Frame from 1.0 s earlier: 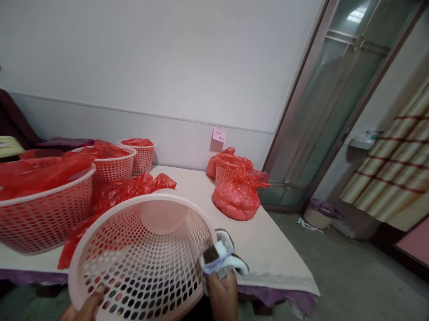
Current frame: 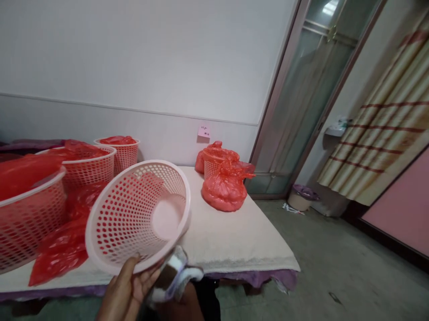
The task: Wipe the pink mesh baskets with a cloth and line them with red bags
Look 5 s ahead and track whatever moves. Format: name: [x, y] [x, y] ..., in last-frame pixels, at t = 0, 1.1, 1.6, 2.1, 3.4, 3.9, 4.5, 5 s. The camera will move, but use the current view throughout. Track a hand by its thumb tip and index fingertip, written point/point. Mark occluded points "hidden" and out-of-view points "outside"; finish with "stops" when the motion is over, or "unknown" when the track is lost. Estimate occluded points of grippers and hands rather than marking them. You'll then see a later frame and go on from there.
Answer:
pink mesh basket: [144, 217] [161, 217] [149, 211] hidden [145, 242] [148, 238] [161, 225] [132, 247]
brown and white striped cloth: [174, 276] [214, 255] [202, 264] hidden [200, 224] [204, 234] [178, 280] [200, 263]
left hand: [144, 253]/[149, 245] [141, 257]/[138, 247] unknown
right hand: [159, 289]/[163, 275] [194, 252]/[199, 242] [181, 257]/[187, 243] unknown

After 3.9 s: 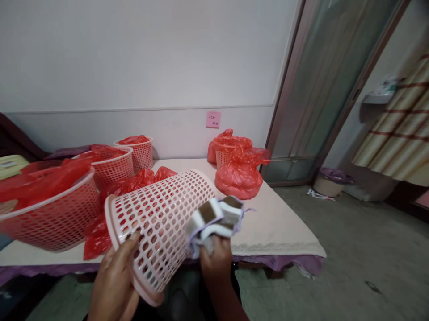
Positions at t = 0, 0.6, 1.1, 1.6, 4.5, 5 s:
pink mesh basket: [163, 223] [173, 212] [153, 231] [165, 220] [176, 212] [183, 204]
brown and white striped cloth: [216, 220] [195, 260] [212, 245] [233, 220] hidden [201, 252]
left hand: [143, 230]/[144, 226] [155, 211]/[164, 206] [182, 305]/[188, 268] [156, 263]/[151, 248] [151, 221]/[155, 215] [169, 239]/[172, 229]
right hand: [209, 240]/[207, 227] [172, 289]/[186, 263] [194, 265]/[197, 251] [219, 228]/[223, 220] unknown

